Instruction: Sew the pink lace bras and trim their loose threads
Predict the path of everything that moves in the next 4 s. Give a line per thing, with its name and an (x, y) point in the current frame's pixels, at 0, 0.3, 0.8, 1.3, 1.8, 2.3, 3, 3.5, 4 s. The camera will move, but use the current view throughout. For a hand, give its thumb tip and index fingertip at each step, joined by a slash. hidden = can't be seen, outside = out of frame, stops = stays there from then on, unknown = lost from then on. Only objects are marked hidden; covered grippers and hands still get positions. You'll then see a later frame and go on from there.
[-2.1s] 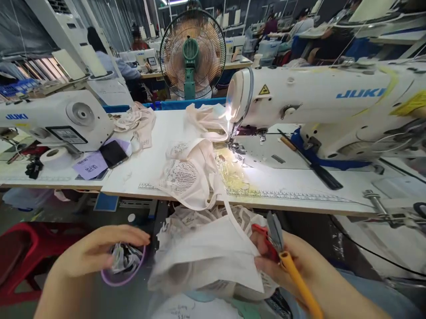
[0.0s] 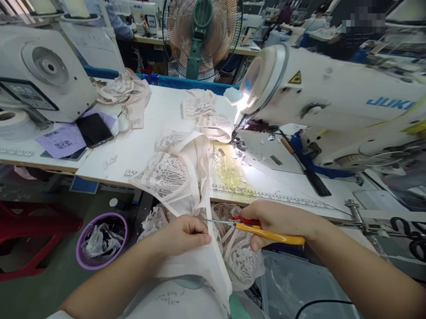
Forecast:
orange and red handled scissors: (256, 231) (254, 223) (269, 233) (278, 241) (262, 246) (249, 254) (250, 250) (253, 256) (248, 253)
pink lace bra: (210, 261) (216, 256) (216, 249) (213, 251) (203, 254) (201, 258) (197, 252) (203, 253) (202, 252)
left hand: (212, 240)/(200, 248) (214, 236)/(214, 249) (220, 210)/(218, 221) (217, 212)/(212, 191) (205, 217)/(203, 214) (224, 233)/(222, 238) (219, 218)/(210, 220) (222, 218)/(214, 217) (220, 213)/(211, 214)
right hand: (244, 245)/(259, 228) (253, 249)/(243, 229) (247, 227)/(251, 230) (247, 229)/(253, 237) (237, 228)/(242, 233) (229, 242)/(235, 242) (230, 242)/(236, 242) (237, 264)/(247, 256) (231, 253)/(247, 257)

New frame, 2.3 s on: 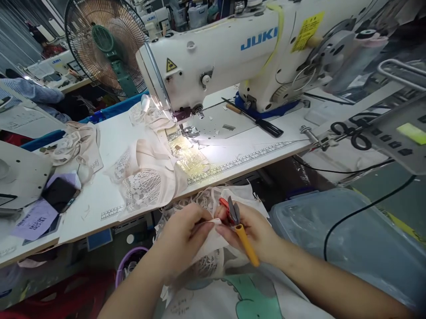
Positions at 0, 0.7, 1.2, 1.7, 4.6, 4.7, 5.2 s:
orange and red handled scissors: (239, 229) (237, 225) (244, 228) (244, 227) (173, 153) stops
pink lace bra: (210, 253) (203, 250) (209, 248) (208, 248) (193, 234) stops
pink lace bra: (143, 175) (143, 175) (143, 175) (143, 175) (164, 181) (159, 188) (141, 209)
left hand: (210, 223)/(212, 227) (199, 212)/(196, 217) (202, 210)/(196, 213) (199, 207)/(194, 211) (143, 168)/(139, 160) (134, 174)/(132, 166) (97, 224)/(103, 212)
right hand: (218, 227)/(224, 225) (217, 227)/(223, 224) (230, 244)/(242, 230) (229, 236)/(245, 230) (166, 154)/(169, 153) (168, 160)/(171, 160) (163, 157)/(168, 157)

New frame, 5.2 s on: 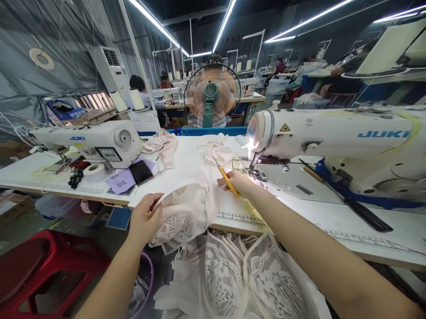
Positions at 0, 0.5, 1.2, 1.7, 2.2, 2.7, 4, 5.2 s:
orange and red handled scissors: (227, 181) (240, 252) outside outside (317, 305) (297, 292) (295, 293) (331, 286)
pink lace bra: (183, 213) (177, 244) (253, 313) (249, 309) (240, 310) (233, 315) (246, 294) (265, 287)
pink lace bra: (218, 152) (222, 167) (213, 180) stops
left hand: (159, 203)/(164, 197) (123, 244)/(131, 237) unknown
right hand: (218, 179)/(221, 182) (216, 259)/(232, 250) outside outside outside (292, 317)/(311, 308) (266, 299)/(278, 293) (287, 269)/(288, 271)

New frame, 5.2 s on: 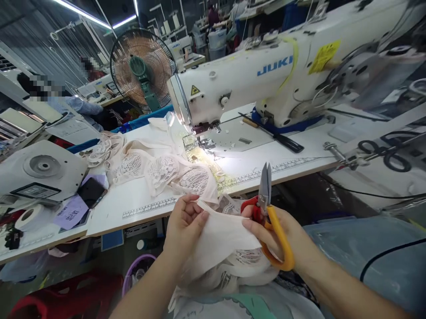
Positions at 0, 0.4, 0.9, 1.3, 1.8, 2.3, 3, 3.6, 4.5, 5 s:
orange and red handled scissors: (270, 218) (272, 217) (273, 217) (282, 227) (284, 232) (264, 243) (268, 235) (283, 261) (270, 228) (307, 238)
pink lace bra: (223, 248) (230, 245) (230, 246) (237, 247) (238, 249) (238, 260) (228, 253) (231, 253) (230, 254) (229, 257)
left hand: (208, 212)/(199, 202) (225, 209)/(219, 211) (225, 211)/(221, 211) (234, 218)/(228, 220) (232, 221)/(228, 223) (247, 245)/(255, 247) (237, 225)/(232, 233) (234, 225)/(230, 232) (242, 231)/(237, 232) (196, 236)/(200, 231)
right hand: (239, 222)/(243, 221) (249, 221)/(254, 222) (250, 221)/(253, 222) (257, 228)/(262, 231) (258, 234)/(264, 236) (251, 244)/(255, 245) (251, 244)/(252, 243) (265, 274)/(286, 265) (248, 239)/(247, 227) (274, 236)/(283, 234)

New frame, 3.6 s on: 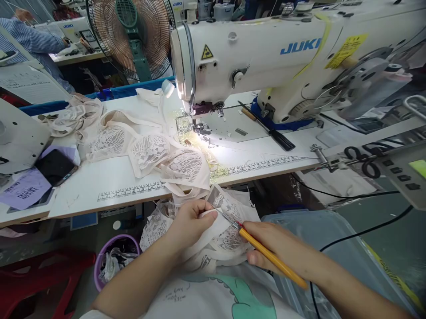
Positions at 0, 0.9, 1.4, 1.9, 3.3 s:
orange and red handled scissors: (256, 245) (251, 218) (281, 227) hidden (206, 202)
pink lace bra: (213, 239) (212, 240) (209, 242) (207, 248) (196, 242)
left hand: (220, 213)/(213, 220) (226, 219)/(220, 219) (179, 221)/(183, 217) (174, 227)/(175, 214) (167, 227)/(158, 234)
right hand: (240, 257)/(257, 248) (230, 226)/(230, 216) (253, 224)/(260, 223) unknown

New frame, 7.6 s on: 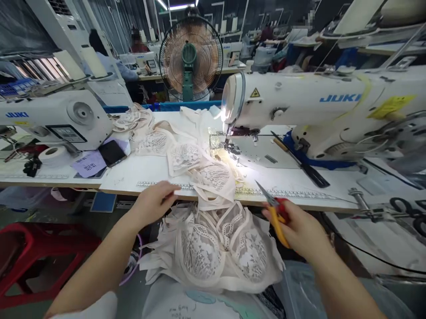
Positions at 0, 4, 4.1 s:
pink lace bra: (185, 158) (177, 248) (178, 248)
left hand: (175, 203)/(179, 199) (214, 227)/(198, 240) (214, 228)/(198, 240)

